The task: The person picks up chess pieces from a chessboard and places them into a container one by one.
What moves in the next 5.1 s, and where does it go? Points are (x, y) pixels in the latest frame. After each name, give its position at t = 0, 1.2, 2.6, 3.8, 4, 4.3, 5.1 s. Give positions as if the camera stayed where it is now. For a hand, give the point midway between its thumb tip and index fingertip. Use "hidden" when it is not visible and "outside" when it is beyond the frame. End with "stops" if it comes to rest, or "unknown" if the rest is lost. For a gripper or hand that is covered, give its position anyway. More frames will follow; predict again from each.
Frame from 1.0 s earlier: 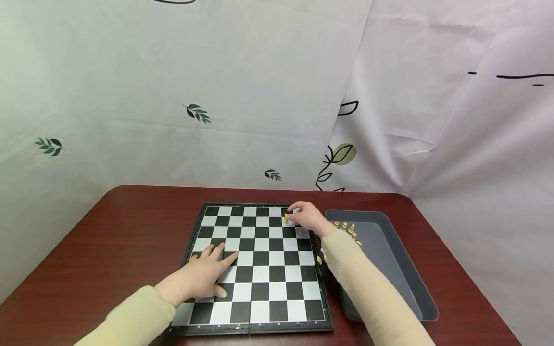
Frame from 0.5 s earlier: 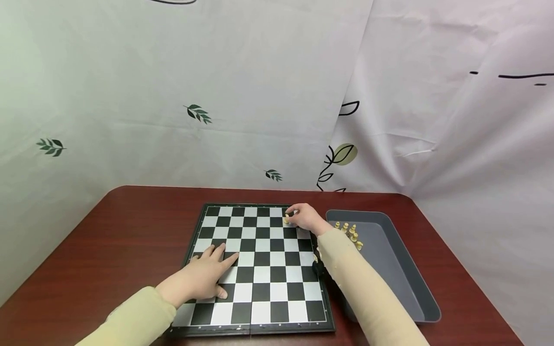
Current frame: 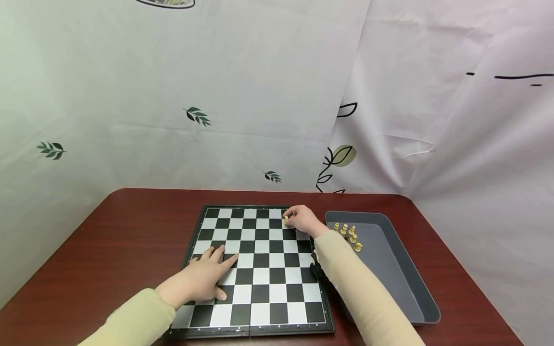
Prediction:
cream chess pawn: (285, 221) (278, 220) (290, 236) (342, 247) (343, 251) (343, 254) (342, 258)
right hand: (279, 221) (271, 222) (284, 239) (340, 252) (340, 255) (339, 259) (338, 263)

